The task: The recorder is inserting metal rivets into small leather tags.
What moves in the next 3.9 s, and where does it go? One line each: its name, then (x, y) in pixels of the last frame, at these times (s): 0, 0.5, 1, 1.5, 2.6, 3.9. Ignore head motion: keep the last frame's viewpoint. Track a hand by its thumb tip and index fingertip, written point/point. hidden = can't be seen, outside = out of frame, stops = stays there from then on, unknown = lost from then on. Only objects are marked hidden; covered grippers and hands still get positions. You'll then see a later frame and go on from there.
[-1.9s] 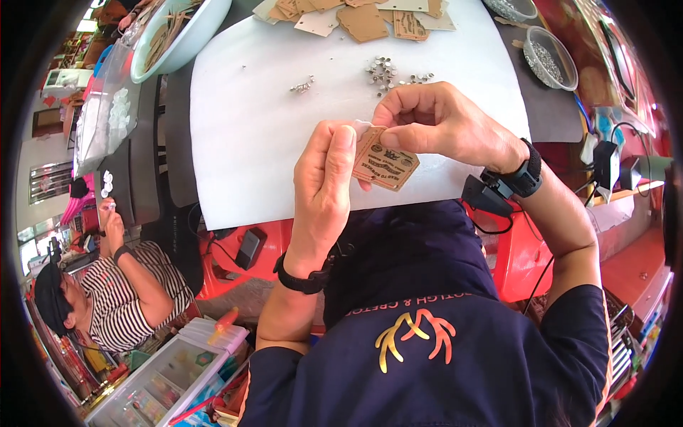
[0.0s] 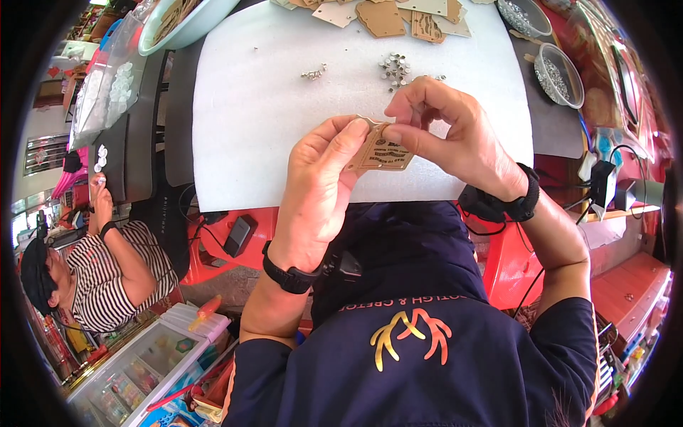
stack of brown printed leather tags: (378, 146) (378, 142) (376, 139) (377, 138) (357, 155) (339, 147)
left hand: (354, 125)/(370, 124) (368, 125)/(372, 114) (348, 117)/(370, 114) (348, 115)/(369, 113) (348, 139)/(357, 124) (333, 130)/(340, 119)
right hand: (394, 134)/(395, 120) (392, 129)/(396, 116) (393, 128)/(397, 114) (392, 127)/(395, 110) (369, 138)/(367, 142) (467, 85)/(471, 83)

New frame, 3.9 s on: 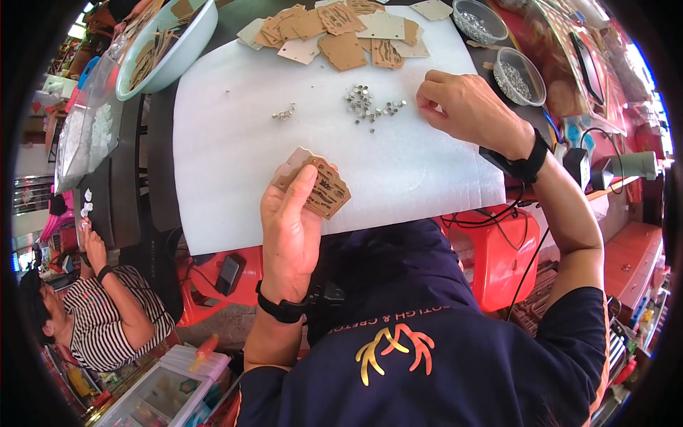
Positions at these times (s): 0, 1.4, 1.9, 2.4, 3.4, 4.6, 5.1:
stack of brown printed leather tags: (315, 184) (330, 174) (327, 171) (339, 178) (345, 185) (366, 206) (367, 198)
left hand: (307, 169)/(313, 156) (337, 160)/(339, 146) (341, 163)/(339, 149) (347, 171)/(339, 160) (347, 173)/(336, 155) (378, 196)/(371, 178) (377, 187)/(373, 170)
right hand: (429, 105)/(433, 102) (359, 162)/(363, 154) (357, 163)/(353, 144) (363, 167)/(365, 154) (366, 170)/(359, 159) (396, 203)/(390, 191) (391, 186)/(401, 183)

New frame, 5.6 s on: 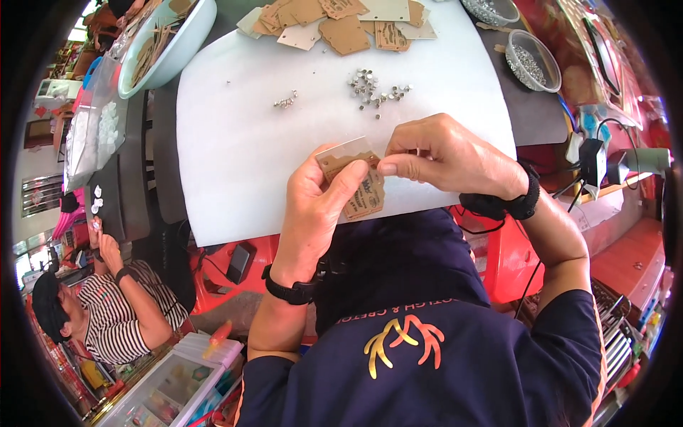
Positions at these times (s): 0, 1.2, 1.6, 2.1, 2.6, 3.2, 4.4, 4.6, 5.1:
stack of brown printed leather tags: (353, 179) (337, 173) (341, 168) (342, 165) (345, 168) (346, 163) (334, 164) (326, 162) (311, 175)
small silver rivet: hidden hidden (368, 147) (366, 148) (371, 145) (369, 146) (340, 132) (332, 129) (310, 141)
left hand: (359, 164)/(359, 147) (350, 159)/(343, 146) (358, 159)/(349, 148) (362, 159)/(350, 149) (361, 159)/(354, 146) (361, 159)/(352, 148) (327, 145)/(325, 132) (320, 146)/(318, 130) (329, 173)/(329, 149)
right hand: (387, 165)/(399, 162) (405, 123)/(407, 116) (378, 154)/(380, 145) (378, 156)/(379, 146) (380, 151)/(377, 145) (377, 152)/(374, 144) (375, 166)/(374, 179) (367, 185)/(372, 199) (361, 179)/(376, 194)

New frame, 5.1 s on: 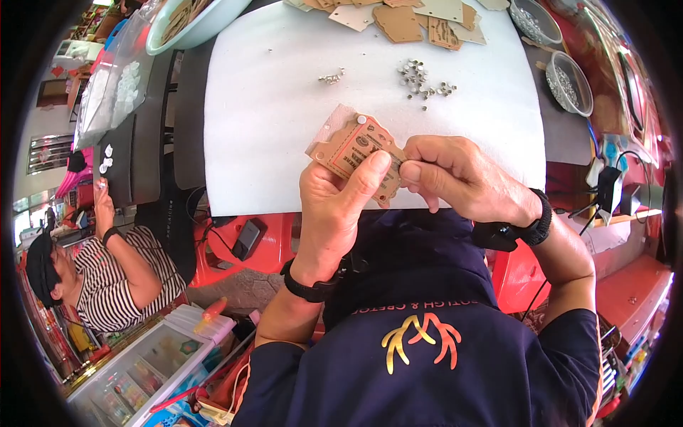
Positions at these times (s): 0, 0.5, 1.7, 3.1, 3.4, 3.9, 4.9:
stack of brown printed leather tags: (355, 155) (313, 157) (289, 155) (304, 146) (319, 144) (356, 152) (358, 152)
small silver rivet: (361, 120) (313, 126) (272, 130) (292, 119) (310, 113) (357, 119) (364, 124)
left hand: (377, 155)/(378, 132) (338, 155)/(335, 132) (299, 150)/(301, 136) (318, 142)/(318, 127) (335, 143)/(335, 123) (374, 157)/(376, 130) (380, 158)/(378, 130)
right hand: (407, 167)/(417, 185) (364, 155)/(370, 173) (367, 69)/(372, 73) (386, 106)/(397, 100) (383, 107)/(389, 103) (394, 140)/(386, 142) (404, 146)/(395, 151)

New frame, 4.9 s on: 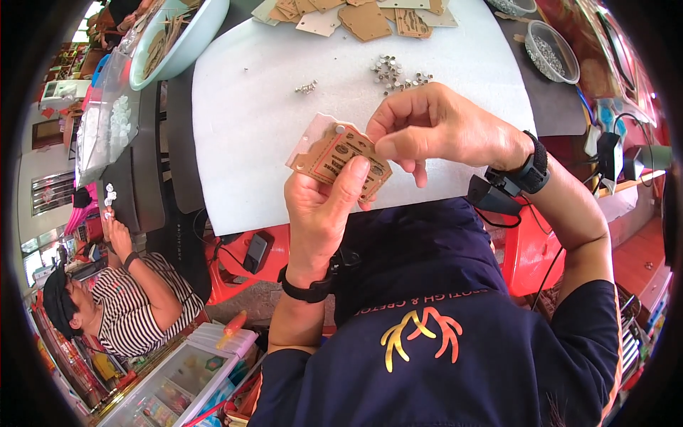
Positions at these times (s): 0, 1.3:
stack of brown printed leather tags: (338, 158) (358, 133)
left hand: (359, 161)/(355, 133) (368, 144)/(345, 104)
right hand: (380, 146)/(375, 152) (377, 125)/(372, 139)

